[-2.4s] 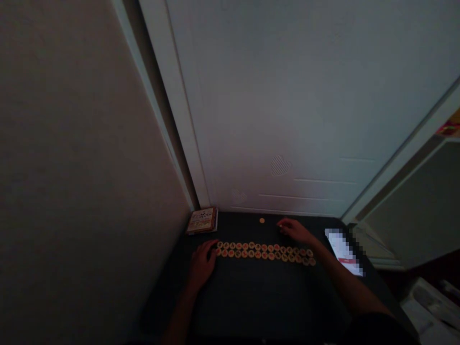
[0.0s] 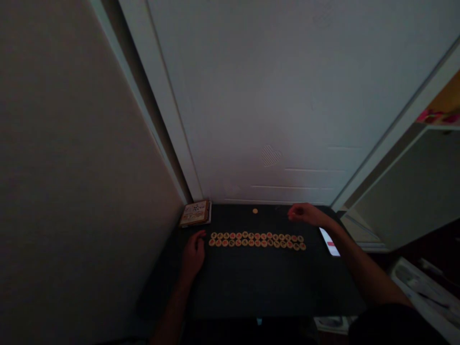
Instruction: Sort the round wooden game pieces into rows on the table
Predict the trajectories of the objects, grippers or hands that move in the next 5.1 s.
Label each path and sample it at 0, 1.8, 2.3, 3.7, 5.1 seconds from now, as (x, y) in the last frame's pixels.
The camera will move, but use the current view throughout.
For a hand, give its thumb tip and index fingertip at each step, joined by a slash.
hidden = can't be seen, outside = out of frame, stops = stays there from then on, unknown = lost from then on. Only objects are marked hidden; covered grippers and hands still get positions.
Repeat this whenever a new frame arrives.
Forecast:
round wooden game piece: (291, 216) (307, 237) (307, 238) hidden hidden
right hand: (290, 219)/(290, 217) (306, 242)/(307, 239) (308, 240)/(309, 239) (268, 218)/(258, 210) (254, 223)/(253, 219)

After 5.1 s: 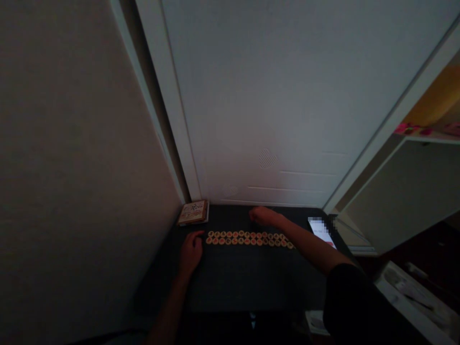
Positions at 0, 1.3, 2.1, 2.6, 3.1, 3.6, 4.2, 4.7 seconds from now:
round wooden game piece: (252, 215) (255, 255) (264, 268) (284, 254) (303, 245) stops
left hand: (198, 239)/(204, 233) (257, 259)/(255, 252) (261, 265)/(260, 265) (245, 265)/(247, 265) (235, 263)/(235, 262) (234, 263)/(235, 263) (236, 262)/(236, 262) (233, 251)/(229, 243)
right hand: (250, 223)/(249, 219) (256, 254)/(257, 254) (262, 275)/(260, 265) (284, 258)/(284, 253) (305, 249)/(301, 245) (307, 235)/(298, 226) (296, 251)/(297, 234) (288, 250)/(290, 232)

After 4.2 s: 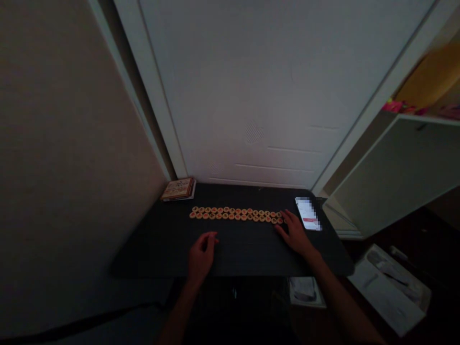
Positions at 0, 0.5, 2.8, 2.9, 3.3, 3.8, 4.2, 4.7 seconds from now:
printed cardboard box lid: (178, 189) (178, 189) hidden (183, 183) (195, 174) (242, 179) (257, 197) (257, 197)
left hand: (214, 233)/(216, 234) (213, 224)/(210, 217) unknown
right hand: (278, 227)/(281, 212) (271, 226)/(275, 210) (255, 237)/(260, 241) (256, 236)/(261, 241) (258, 234)/(256, 229) (257, 231)/(266, 209) (260, 225)/(263, 206) (266, 219)/(259, 214)

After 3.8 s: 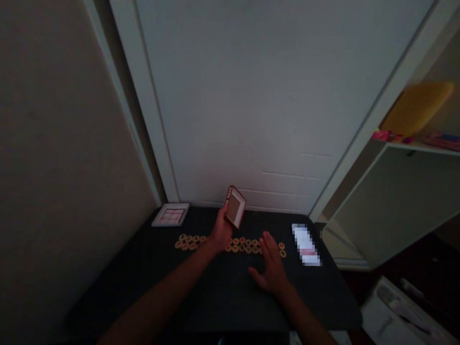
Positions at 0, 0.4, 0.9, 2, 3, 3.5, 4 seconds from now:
printed cardboard box lid: (235, 207) (250, 228) (251, 228) hidden (241, 219) stops
left hand: (226, 206)/(236, 200) (238, 225)/(252, 224) (239, 227)/(238, 215) unknown
right hand: (251, 269)/(260, 242) (253, 260)/(257, 239) (261, 253)/(253, 247) (262, 250)/(261, 238) (260, 255)/(255, 251) (258, 259)/(252, 261) (261, 258)/(253, 264)

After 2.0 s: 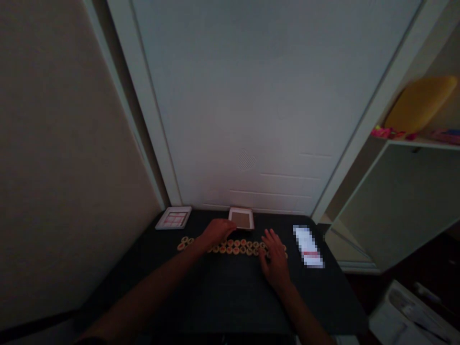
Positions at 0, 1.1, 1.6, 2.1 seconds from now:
right hand: (262, 252)/(261, 239) (260, 257)/(255, 252) (258, 260)/(252, 263) (261, 259)/(253, 266)

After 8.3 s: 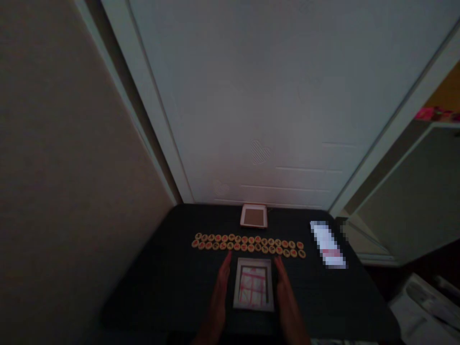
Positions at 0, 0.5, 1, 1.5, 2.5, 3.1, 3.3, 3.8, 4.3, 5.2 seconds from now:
round wooden game piece: (216, 246) (216, 246) (216, 246) (216, 246) (216, 246) (216, 246) (216, 246) (217, 246) (218, 274) (240, 282)
left hand: (224, 277)/(229, 256) (235, 305)/(237, 275) (237, 307)/(239, 277) (236, 306)/(240, 281) (238, 304)/(242, 281) (200, 245)/(200, 234) (200, 238)/(202, 229) (216, 253)/(219, 246) (217, 283)/(221, 278) (242, 287)/(243, 277)
right hand: (277, 286)/(277, 264) (268, 308)/(264, 291) (276, 299)/(273, 285) (305, 260)/(301, 250) (307, 262)/(301, 243) (307, 261)/(302, 243) (308, 261)/(302, 244) (311, 259)/(306, 246) (302, 269)/(295, 259) (263, 296)/(256, 284)

